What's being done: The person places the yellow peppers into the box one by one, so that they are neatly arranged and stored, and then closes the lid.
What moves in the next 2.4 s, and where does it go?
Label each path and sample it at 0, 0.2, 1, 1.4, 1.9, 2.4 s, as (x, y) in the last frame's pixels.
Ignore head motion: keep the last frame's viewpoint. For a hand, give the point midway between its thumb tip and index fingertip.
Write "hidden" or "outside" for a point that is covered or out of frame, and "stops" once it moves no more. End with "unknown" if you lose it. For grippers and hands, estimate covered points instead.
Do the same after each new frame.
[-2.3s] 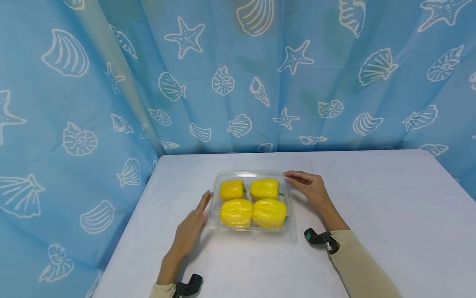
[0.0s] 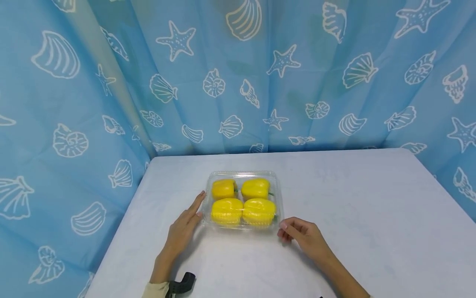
left hand: (208, 200) (208, 200) (208, 200) (208, 200) (208, 201) (208, 215)
right hand: (283, 224) (281, 223) (280, 225) (280, 221) (282, 205) (281, 206)

